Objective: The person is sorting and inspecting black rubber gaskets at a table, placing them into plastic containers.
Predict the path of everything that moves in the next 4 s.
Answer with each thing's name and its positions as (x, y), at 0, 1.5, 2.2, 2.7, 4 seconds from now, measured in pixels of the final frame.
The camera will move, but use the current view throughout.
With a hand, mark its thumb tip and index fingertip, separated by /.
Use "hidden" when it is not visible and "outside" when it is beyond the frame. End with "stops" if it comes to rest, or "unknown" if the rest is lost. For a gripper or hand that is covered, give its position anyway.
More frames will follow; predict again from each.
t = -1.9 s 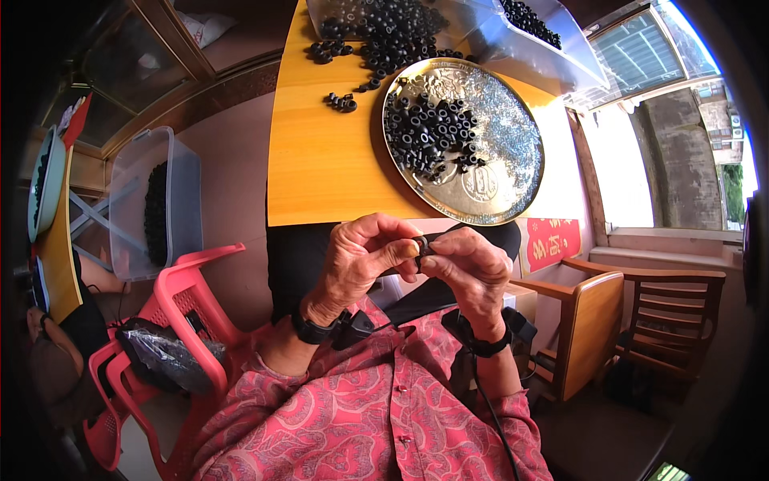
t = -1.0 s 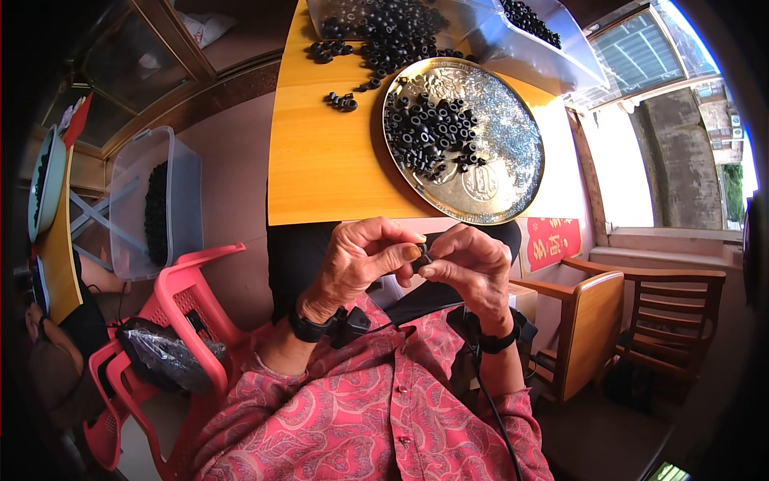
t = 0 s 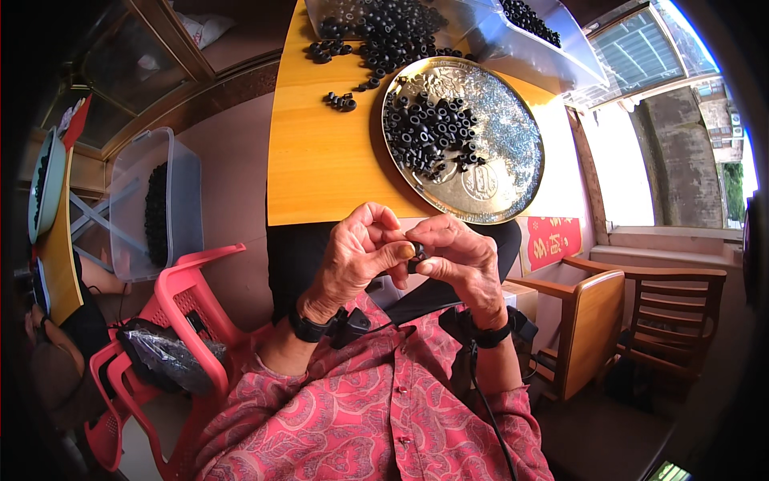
left hand: (410, 245)/(395, 227) (417, 254)/(426, 223) (415, 253)/(425, 234) (416, 267)/(424, 229) (411, 258)/(420, 229)
right hand: (419, 267)/(416, 238) (420, 271)/(431, 245) (408, 274)/(422, 245) (417, 270)/(426, 239) (422, 274)/(437, 236)

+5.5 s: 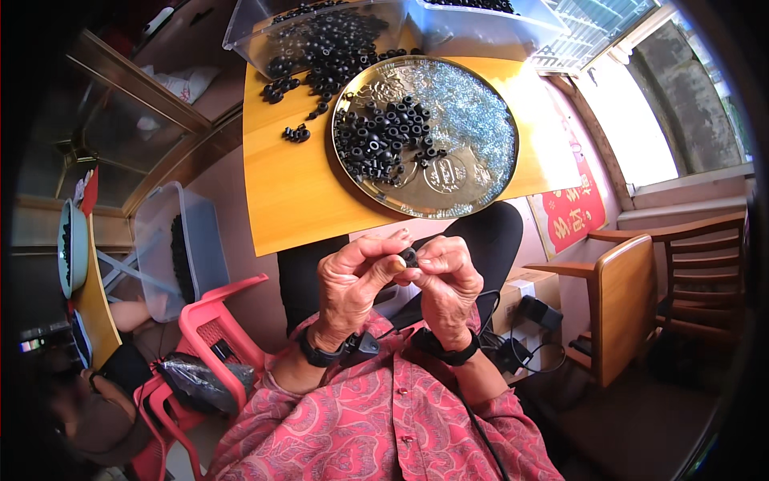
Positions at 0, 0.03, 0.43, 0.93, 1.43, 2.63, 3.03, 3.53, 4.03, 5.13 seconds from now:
small black rubber gasket: (408, 256) (409, 256) (413, 256) (417, 254) (420, 253) (401, 243) (396, 243) (384, 244) (373, 240) (280, 14)
left hand: (398, 262)/(400, 246) (398, 263)/(400, 247) (407, 262)/(406, 248) (409, 254)/(409, 237) (408, 277)/(412, 223) (391, 240)/(400, 220) (384, 247)/(391, 231) (369, 246)/(383, 233) (379, 253)/(370, 220) (272, 7)/(281, 17)
right hand: (401, 277)/(425, 270) (401, 277)/(425, 270) (403, 276)/(427, 269) (406, 275)/(419, 237) (411, 268)/(421, 239) (402, 262)/(421, 213) (409, 260)/(414, 235) (420, 260)/(421, 240) (485, 223)/(485, 214) (477, 253)/(475, 244)

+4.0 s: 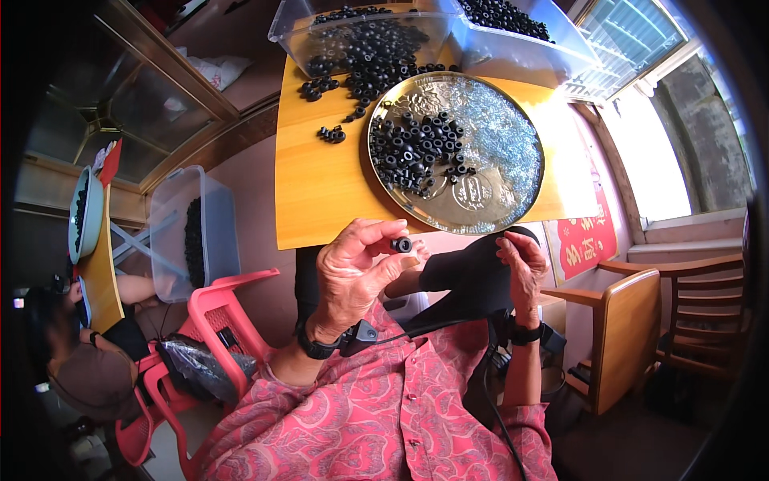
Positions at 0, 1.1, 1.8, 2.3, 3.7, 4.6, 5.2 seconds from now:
small black rubber gasket: (401, 245) (333, 13) hidden hidden hidden hidden hidden
small black rubber gasket: hidden hidden hidden hidden (413, 230) (419, 242) (417, 247)
left hand: (405, 259)/(401, 226) (326, 5)/(333, 16) (434, 177)/(435, 171) (460, 183)/(456, 172) (399, 230)/(411, 218) (409, 239)/(421, 230) (405, 244)/(419, 239)
right hand: (504, 242)/(505, 234) (493, 270)/(492, 261) (497, 271)/(500, 259) (503, 282)/(506, 266) (492, 203)/(494, 200) (432, 249)/(435, 243) (426, 253)/(434, 245)

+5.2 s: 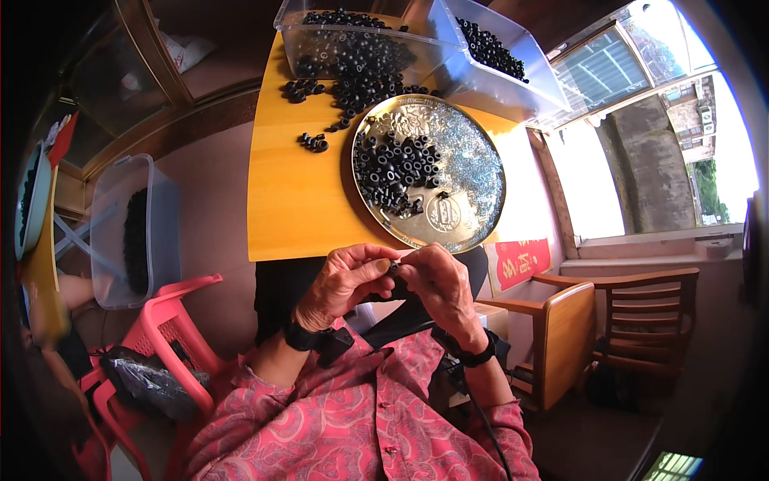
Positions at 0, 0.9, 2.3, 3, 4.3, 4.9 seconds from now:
small black rubber gasket: (394, 266) (383, 241) (393, 245) (393, 244) (402, 261) (403, 269)
left hand: (384, 263)/(396, 257) (370, 235)/(382, 230) (377, 240)/(393, 232) (377, 236)/(391, 230) (393, 254)/(402, 244) (394, 258)/(399, 257)
right hand: (403, 271)/(411, 265) (445, 207)/(447, 206) (403, 245)/(403, 227) (401, 257)/(406, 243) (404, 274)/(413, 262) (403, 284)/(416, 275)

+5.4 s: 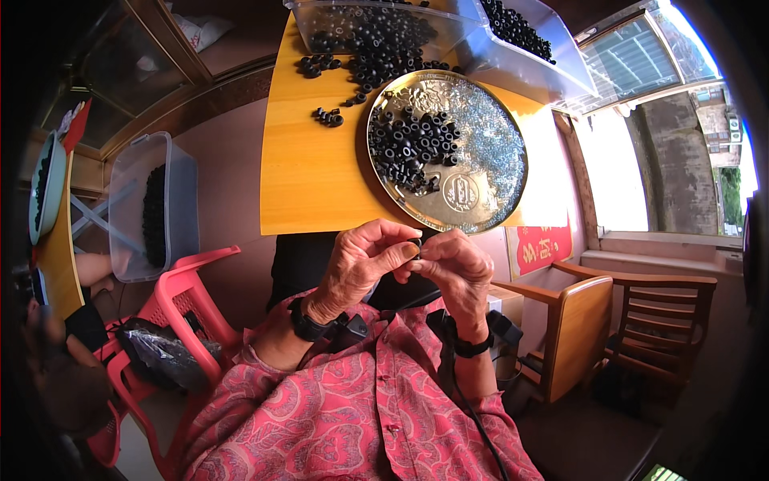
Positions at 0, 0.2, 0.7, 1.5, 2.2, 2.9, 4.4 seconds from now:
left hand: (410, 245)/(415, 236) (409, 244)/(416, 237) (409, 243)/(407, 232) (417, 247)/(412, 242) (404, 246)/(402, 240) (408, 274)/(413, 231) (424, 286)/(426, 237)
right hand: (413, 264)/(427, 259) (413, 266)/(428, 256) (410, 267)/(420, 232) (413, 268)/(423, 238) (401, 269)/(410, 237) (411, 272)/(422, 246) (413, 272)/(425, 253)

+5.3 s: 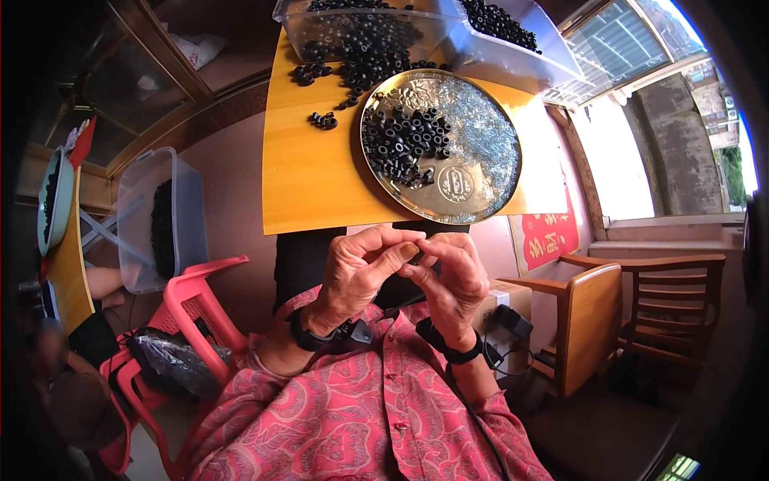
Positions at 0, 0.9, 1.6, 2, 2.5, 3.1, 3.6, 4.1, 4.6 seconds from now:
left hand: (412, 246)/(419, 235) (403, 243)/(411, 234) (401, 245)/(411, 235) (399, 242)/(408, 236) (402, 248)/(411, 243) (401, 246)/(403, 246) (403, 243)/(392, 237) (412, 284)/(417, 228) (418, 285)/(422, 235)
right hand: (403, 270)/(423, 248) (416, 264)/(430, 256) (412, 265)/(428, 259) (406, 268)/(422, 261) (407, 272)/(423, 263) (409, 275)/(423, 265) (403, 276)/(405, 242) (407, 272)/(419, 242) (408, 270)/(419, 247)

